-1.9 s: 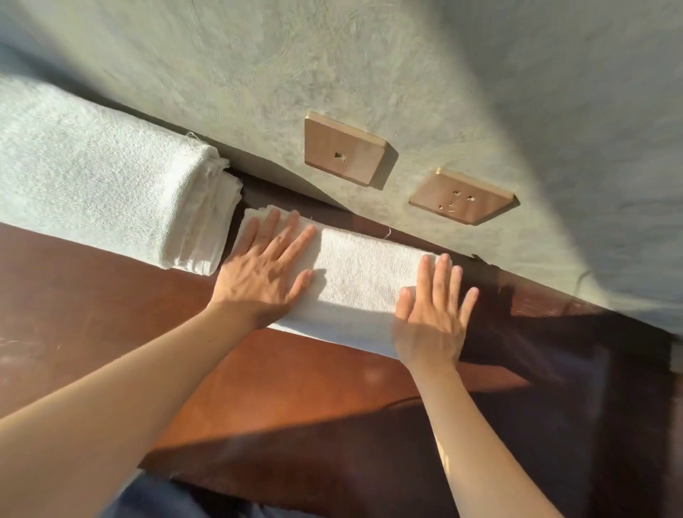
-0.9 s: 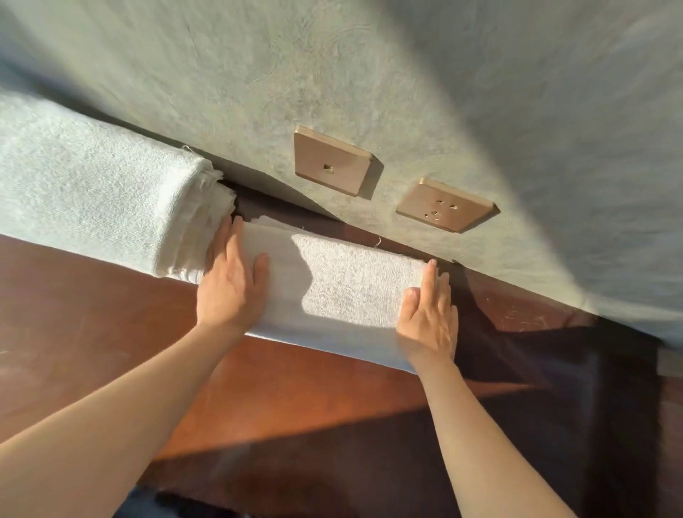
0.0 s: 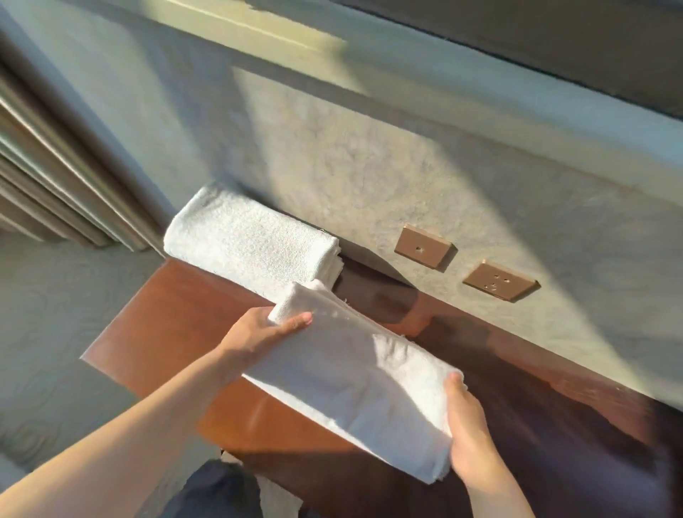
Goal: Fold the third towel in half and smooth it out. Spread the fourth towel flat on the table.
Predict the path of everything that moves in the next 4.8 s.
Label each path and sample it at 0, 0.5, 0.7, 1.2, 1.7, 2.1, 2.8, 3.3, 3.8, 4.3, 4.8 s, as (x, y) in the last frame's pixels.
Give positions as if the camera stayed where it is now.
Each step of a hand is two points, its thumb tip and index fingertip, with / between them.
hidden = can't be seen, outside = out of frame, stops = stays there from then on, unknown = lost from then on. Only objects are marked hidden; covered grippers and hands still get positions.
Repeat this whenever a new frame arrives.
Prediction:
folded white towel: (352, 379) (236, 231) (241, 228) (254, 230) (255, 230) (241, 229) stops
left hand: (314, 316)/(298, 333) (177, 164)/(160, 202) (200, 168)/(176, 195) (214, 176)/(206, 172) (224, 169)/(205, 177) (199, 180)/(188, 181) (225, 201)/(241, 183) (227, 204)/(240, 184) (206, 195)/(221, 178) (215, 207)/(243, 181) outside
right hand: (448, 373)/(444, 387) (347, 214)/(351, 238) (339, 210)/(344, 231) (342, 224)/(348, 240) (346, 222)/(352, 238) (332, 213)/(343, 231) (289, 227)/(315, 212) (298, 241)/(325, 223) (297, 241)/(322, 224) (306, 243)/(349, 233) outside

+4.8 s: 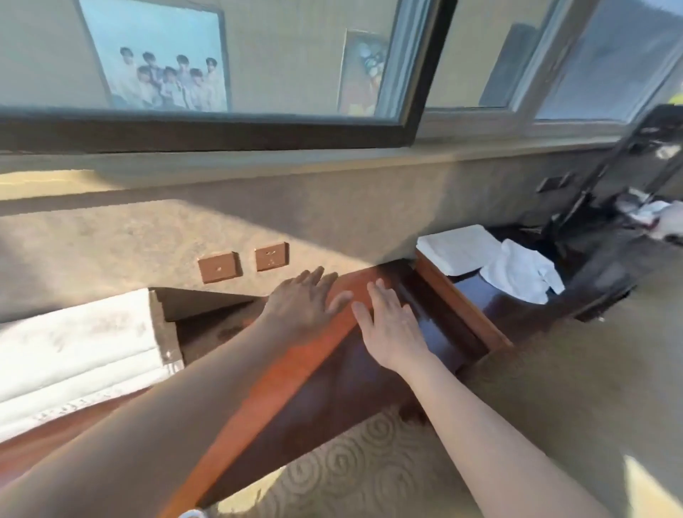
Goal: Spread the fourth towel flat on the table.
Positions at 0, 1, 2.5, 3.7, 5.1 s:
white towel with frayed edges: (521, 271) (521, 271) (500, 296) (294, 343) (288, 361)
left hand: (351, 294)/(336, 271) (545, 269)/(528, 266) (474, 289)/(465, 291) (268, 363)/(248, 360) (229, 356)/(229, 361)
right hand: (356, 301)/(371, 280) (580, 276)/(588, 275) (518, 284)/(513, 278) (317, 318)/(312, 319) (322, 339)/(328, 323)

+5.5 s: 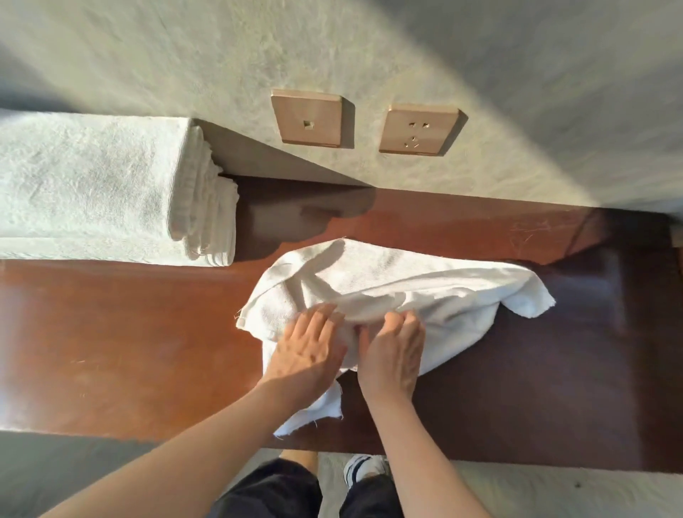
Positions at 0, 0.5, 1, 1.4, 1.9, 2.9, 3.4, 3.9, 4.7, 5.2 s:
white towel with frayed edges: (368, 304) (388, 300) (390, 319) (387, 323) (371, 307) (401, 322) (445, 331) (434, 316) stops
left hand: (338, 343)/(333, 319) (312, 320)/(320, 261) (299, 375)/(326, 293) (352, 328)/(354, 279) (345, 333)/(354, 289) (472, 394)/(479, 349) (466, 419)/(473, 358) (523, 365)/(520, 319) (501, 316)/(484, 281) (501, 315)/(490, 275)
right hand: (363, 333)/(387, 321) (461, 364)/(466, 324) (395, 366)/(421, 332) (333, 356)/(353, 321) (412, 356)/(426, 326) (551, 341)/(526, 327) (674, 362)/(669, 348) (579, 361)/(609, 336) (547, 336)/(555, 302) (575, 276)/(595, 251)

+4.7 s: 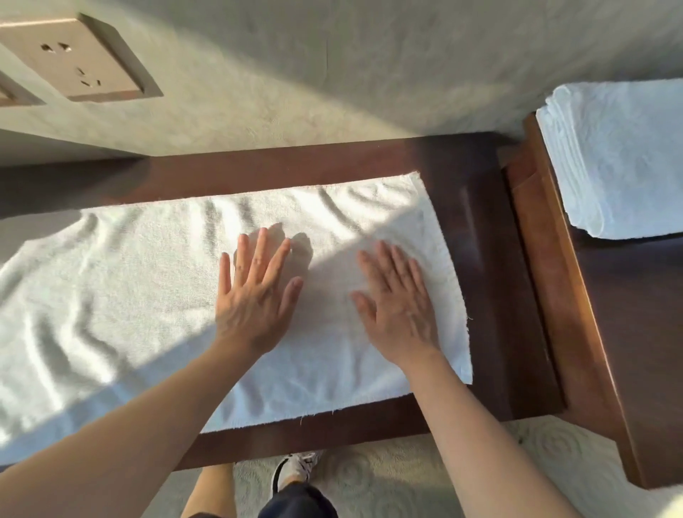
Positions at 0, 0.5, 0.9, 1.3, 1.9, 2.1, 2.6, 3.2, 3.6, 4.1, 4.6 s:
left hand: (297, 278)/(283, 240) (305, 277)/(291, 233) (304, 277)/(292, 233) (304, 278)/(295, 232) (305, 275)/(296, 232) (304, 276)/(294, 232) (304, 279)/(293, 234) (304, 281)/(293, 235) (305, 278)/(294, 234) (277, 280)/(269, 240) (199, 336)/(189, 295)
right hand: (359, 290)/(368, 250) (392, 217)/(412, 184) (353, 214)/(362, 180) (332, 281)/(343, 244) (376, 316)/(396, 280) (418, 315)/(452, 284) (386, 262)/(415, 232) (344, 222)/(353, 185) (319, 240)/(335, 206) (324, 251)/(335, 212) (223, 327)/(245, 281)

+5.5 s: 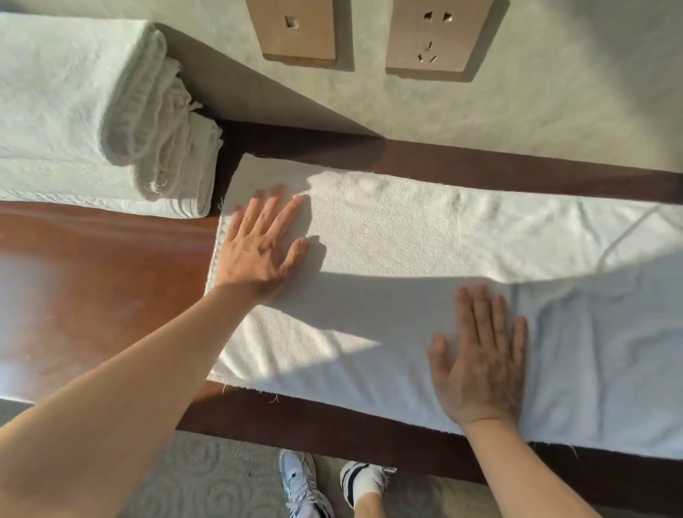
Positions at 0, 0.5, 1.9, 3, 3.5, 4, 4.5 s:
left hand: (303, 238)/(293, 197) (310, 204)/(296, 166) (427, 353)/(422, 297) (516, 369)/(509, 309) (514, 368)/(510, 304) (514, 365)/(506, 302) (524, 372)/(518, 311)
right hand: (443, 334)/(471, 290) (442, 333)/(470, 290) (450, 328)/(472, 287) (555, 324)/(575, 279) (557, 261)/(565, 221) (545, 318)/(565, 272) (642, 383)/(675, 345)

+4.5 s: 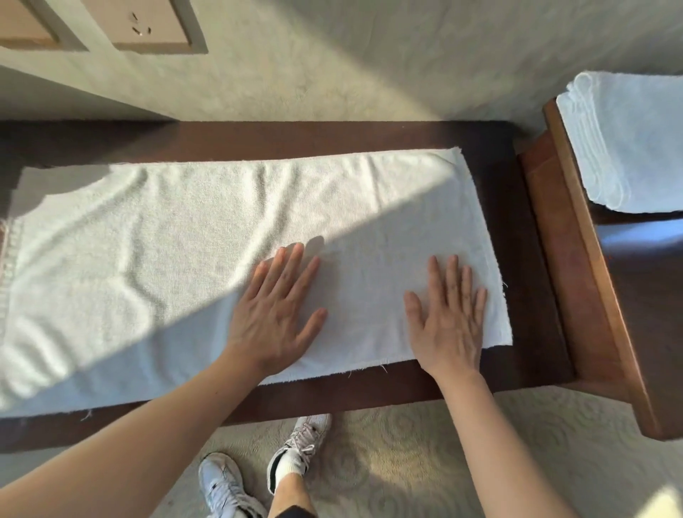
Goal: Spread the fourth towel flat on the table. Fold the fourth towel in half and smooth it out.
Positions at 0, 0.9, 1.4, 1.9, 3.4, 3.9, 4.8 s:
white towel with frayed edges: (245, 267) (245, 267) (245, 267) (245, 267) (234, 267) (119, 279) (111, 282)
left hand: (320, 308)/(311, 256) (161, 283)/(141, 242) (125, 247)/(108, 205) (215, 224)/(203, 183) (376, 203)/(380, 201) (100, 153)/(116, 153) (55, 356)/(53, 316)
right hand: (414, 293)/(440, 258) (426, 302)/(447, 267) (426, 302)/(446, 266) (423, 301)/(446, 266) (395, 295)/(401, 275) outside (42, 231)/(27, 210)

